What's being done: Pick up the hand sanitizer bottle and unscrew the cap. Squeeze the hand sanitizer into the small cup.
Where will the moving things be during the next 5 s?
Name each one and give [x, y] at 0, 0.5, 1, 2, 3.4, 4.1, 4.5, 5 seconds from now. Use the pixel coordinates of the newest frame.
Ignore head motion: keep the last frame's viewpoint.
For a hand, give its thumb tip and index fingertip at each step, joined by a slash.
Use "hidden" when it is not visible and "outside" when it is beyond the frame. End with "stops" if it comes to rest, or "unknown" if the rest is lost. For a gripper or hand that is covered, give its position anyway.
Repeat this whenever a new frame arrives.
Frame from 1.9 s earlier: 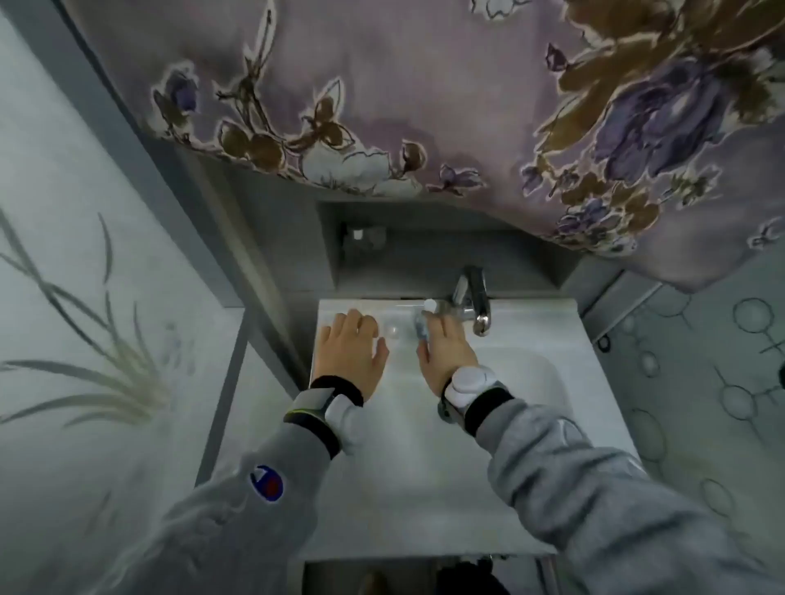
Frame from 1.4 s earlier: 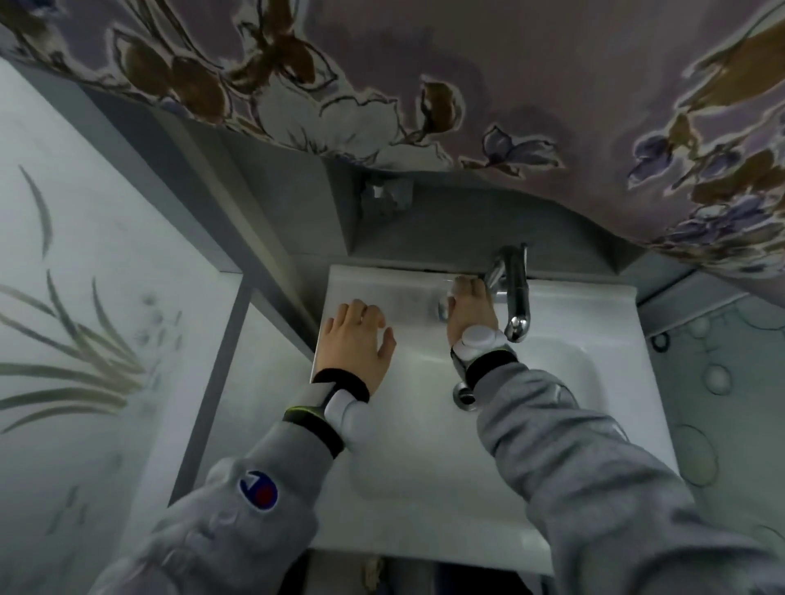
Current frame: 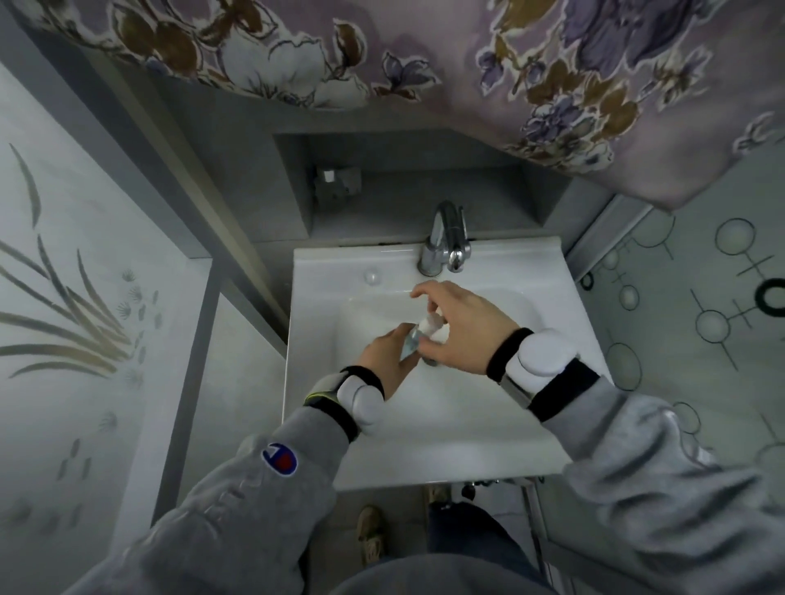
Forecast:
clear hand sanitizer bottle: [412, 342] [435, 347] [436, 332] [412, 308] [425, 296] [427, 309] [422, 327] [421, 332]
white bottle cap: [432, 323] [460, 325] [486, 299] [483, 274] stops
small clear plastic cup: [373, 277] [373, 277] [373, 277] [373, 277] [373, 277] [382, 297] [381, 320] [378, 332]
left hand: [420, 348]/[415, 334] [443, 349]/[437, 334] [440, 342]/[433, 329] [423, 311]/[416, 306] [382, 287]/[360, 260] [398, 305]/[385, 291] [397, 324]/[383, 308] [392, 341]/[377, 323]
right hand: [414, 336]/[416, 304] [441, 335]/[447, 311] [486, 309]/[477, 286] [500, 257]/[495, 256] [422, 304]/[422, 287] [424, 321]/[423, 300] [427, 338]/[420, 311] [435, 347]/[425, 317]

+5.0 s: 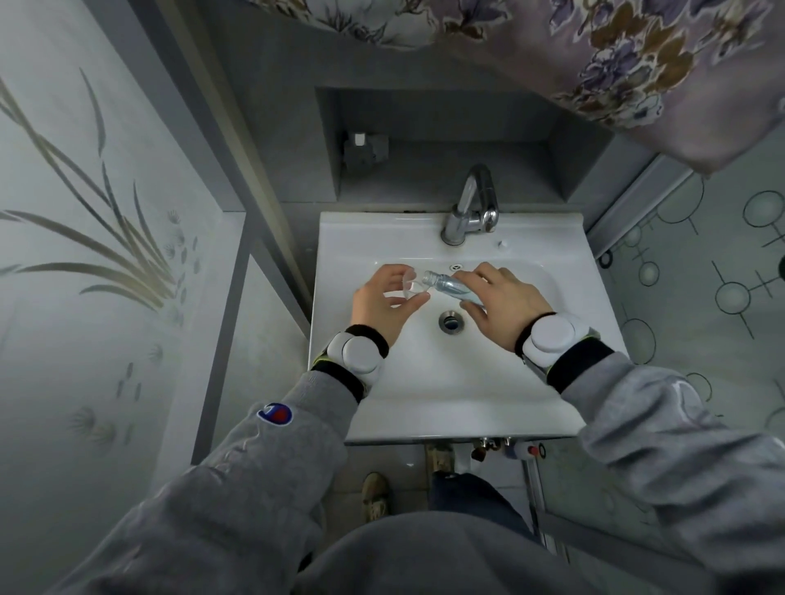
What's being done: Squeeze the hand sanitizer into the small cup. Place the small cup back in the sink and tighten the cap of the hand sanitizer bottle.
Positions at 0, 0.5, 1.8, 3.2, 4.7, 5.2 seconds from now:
clear hand sanitizer bottle: [453, 287] [452, 286] [459, 276] [482, 291] [508, 286] [537, 297]
small clear plastic cup: [413, 283] [413, 287] [421, 284] [428, 272] [395, 243] [395, 243]
left hand: [426, 293]/[412, 275] [429, 295]/[415, 278] [435, 291]/[421, 274] [440, 280]/[425, 264] [477, 273]/[477, 264] [501, 252]/[512, 246]
right hand: [466, 302]/[457, 273] [473, 297]/[461, 270] [481, 286]/[470, 262] [472, 303]/[478, 291] [502, 290]/[508, 280] [531, 300]/[538, 288]

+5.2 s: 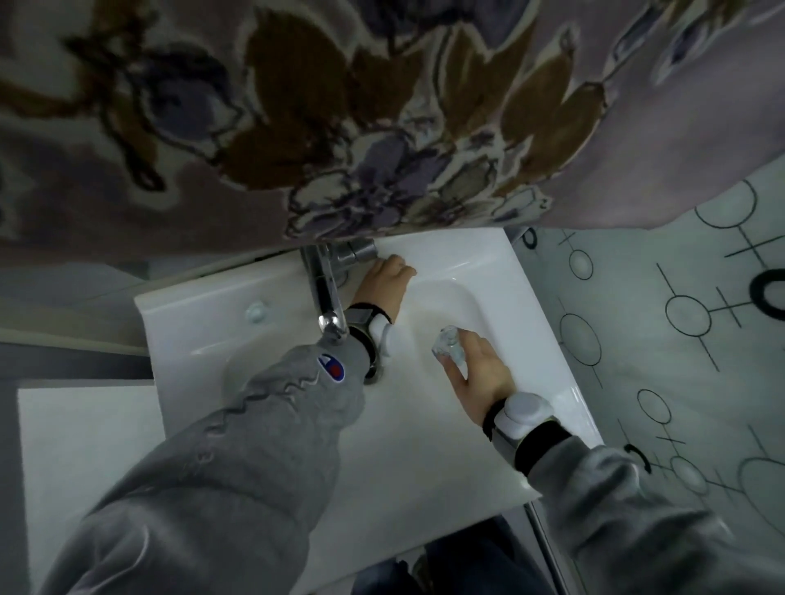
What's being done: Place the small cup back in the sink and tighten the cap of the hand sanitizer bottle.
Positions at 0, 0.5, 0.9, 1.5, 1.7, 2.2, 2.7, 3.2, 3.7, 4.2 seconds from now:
clear hand sanitizer bottle: [449, 347] [409, 370] [353, 409] [298, 472] [272, 507] [258, 517] [262, 509] [295, 469] [261, 362] [278, 303]
white bottle cap: [382, 299] [367, 335] [314, 377] [243, 452] [210, 479] [223, 466] [220, 466] [256, 439] [242, 333] [262, 281]
left hand: [396, 281]/[409, 265] [375, 335]/[371, 319] [308, 379]/[311, 377] [257, 456]/[248, 445] [232, 467]/[219, 451] [199, 471]/[217, 441] [239, 461]/[243, 438] [269, 454]/[277, 415] [261, 340]/[251, 327] [278, 289]/[268, 279]
right hand: [443, 355]/[449, 332] [400, 376]/[402, 357] [344, 425]/[347, 399] [284, 493]/[290, 449] [246, 521]/[254, 474] [240, 527]/[242, 480] [250, 511]/[236, 476] [283, 473]/[275, 436] [336, 416]/[331, 363] [364, 384]/[354, 350]

